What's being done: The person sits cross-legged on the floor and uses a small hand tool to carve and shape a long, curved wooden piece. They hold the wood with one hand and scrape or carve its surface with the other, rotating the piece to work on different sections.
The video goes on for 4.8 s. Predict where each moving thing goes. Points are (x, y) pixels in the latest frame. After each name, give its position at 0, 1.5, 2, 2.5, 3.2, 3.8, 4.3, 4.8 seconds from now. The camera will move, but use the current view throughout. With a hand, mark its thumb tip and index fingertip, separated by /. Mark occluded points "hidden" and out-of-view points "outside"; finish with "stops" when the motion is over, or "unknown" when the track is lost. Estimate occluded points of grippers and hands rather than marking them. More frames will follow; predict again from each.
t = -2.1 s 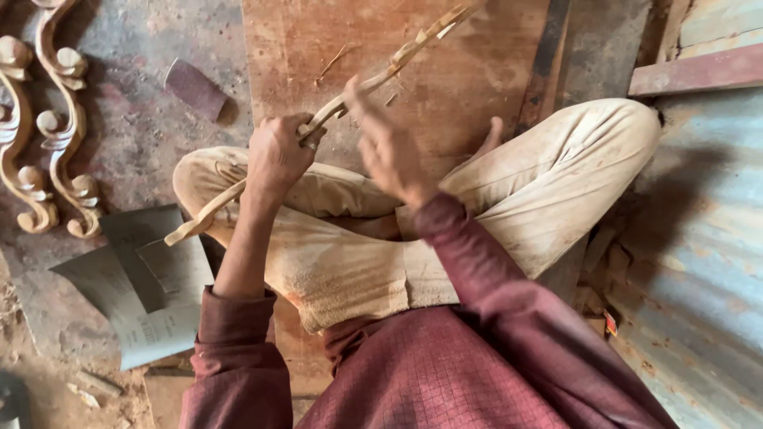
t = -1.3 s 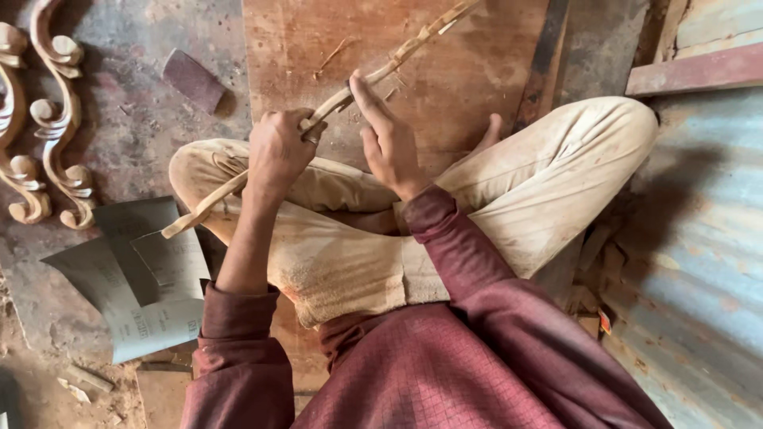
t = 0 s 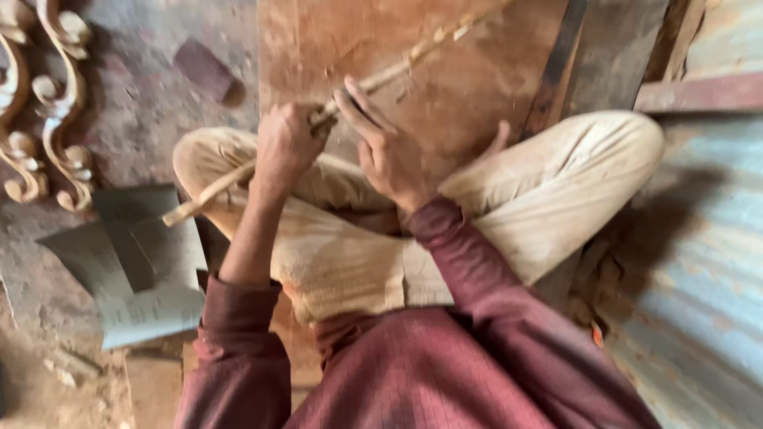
long curved carved wooden piece: (330, 106) (337, 104) (337, 100) (334, 101) (325, 113) (307, 120) (314, 120) (314, 123)
small folded dark sandpaper: (354, 105) (383, 89) (388, 74) (387, 69) (378, 95) (340, 122) (336, 103) (351, 113)
left hand: (333, 116)/(326, 109) (334, 116)/(321, 112) (333, 116)/(321, 113) (330, 117)/(318, 111) (319, 134)/(304, 126) (316, 125)/(296, 127) (307, 118)/(300, 127) (305, 116)/(300, 128)
right hand: (384, 118)/(367, 74) (391, 108)/(384, 58) (385, 104)/(378, 59) (381, 102)/(372, 62) (380, 110)/(382, 79) (340, 140)/(338, 115) (339, 133)/(339, 103) (334, 137)/(336, 105)

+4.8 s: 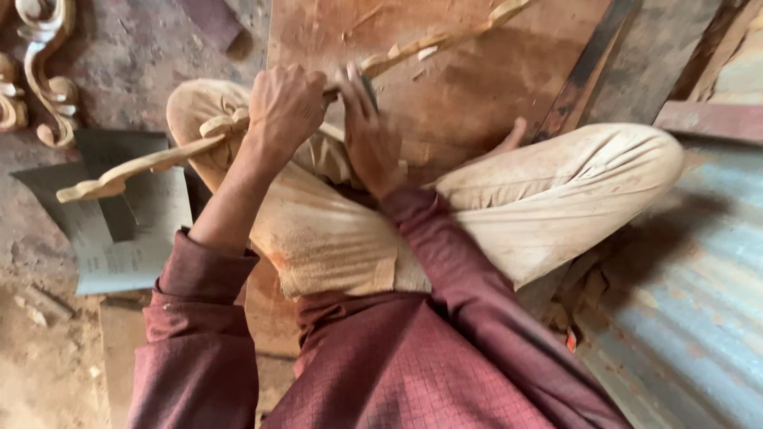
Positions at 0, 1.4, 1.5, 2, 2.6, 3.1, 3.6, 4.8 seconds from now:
long curved carved wooden piece: (322, 92) (327, 95) (328, 93) (326, 94) (323, 91) (324, 111) (325, 75) (330, 100)
small folded dark sandpaper: (362, 87) (360, 94) (358, 113) (349, 90) (385, 76) (374, 101) (376, 52) (368, 96)
left hand: (313, 82)/(306, 94) (328, 95)/(313, 101) (323, 90)/(312, 100) (319, 94)/(317, 98) (324, 92)/(307, 101) (328, 93)/(314, 97) (330, 87)/(315, 92) (328, 97)/(322, 103)
right hand: (341, 110)/(348, 76) (349, 122)/(366, 98) (348, 120)/(363, 109) (357, 124)/(362, 109) (383, 99)/(383, 73) (383, 111)/(361, 63) (380, 74)/(360, 29) (387, 93)/(346, 48)

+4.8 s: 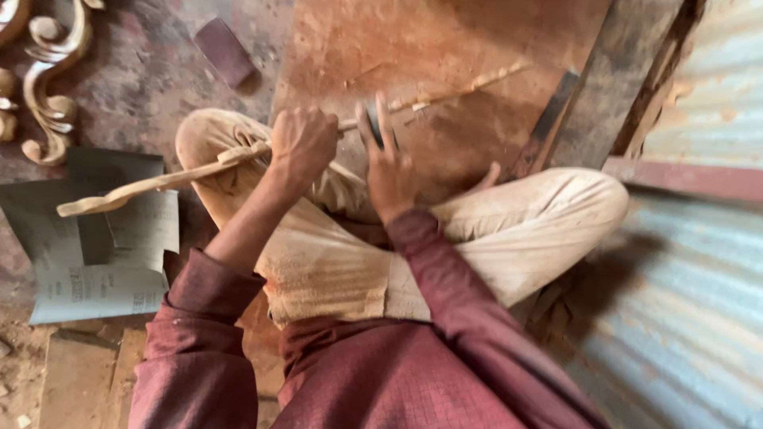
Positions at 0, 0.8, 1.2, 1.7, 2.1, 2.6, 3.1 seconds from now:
small folded dark sandpaper: (373, 126) (377, 110) (379, 95) (376, 130) (382, 99) stops
right hand: (389, 126)/(359, 84) (388, 106)/(383, 82) (383, 125)/(367, 85) (386, 133)/(360, 86) (390, 129)/(372, 87) (391, 134)/(368, 87) (392, 123)/(364, 87)

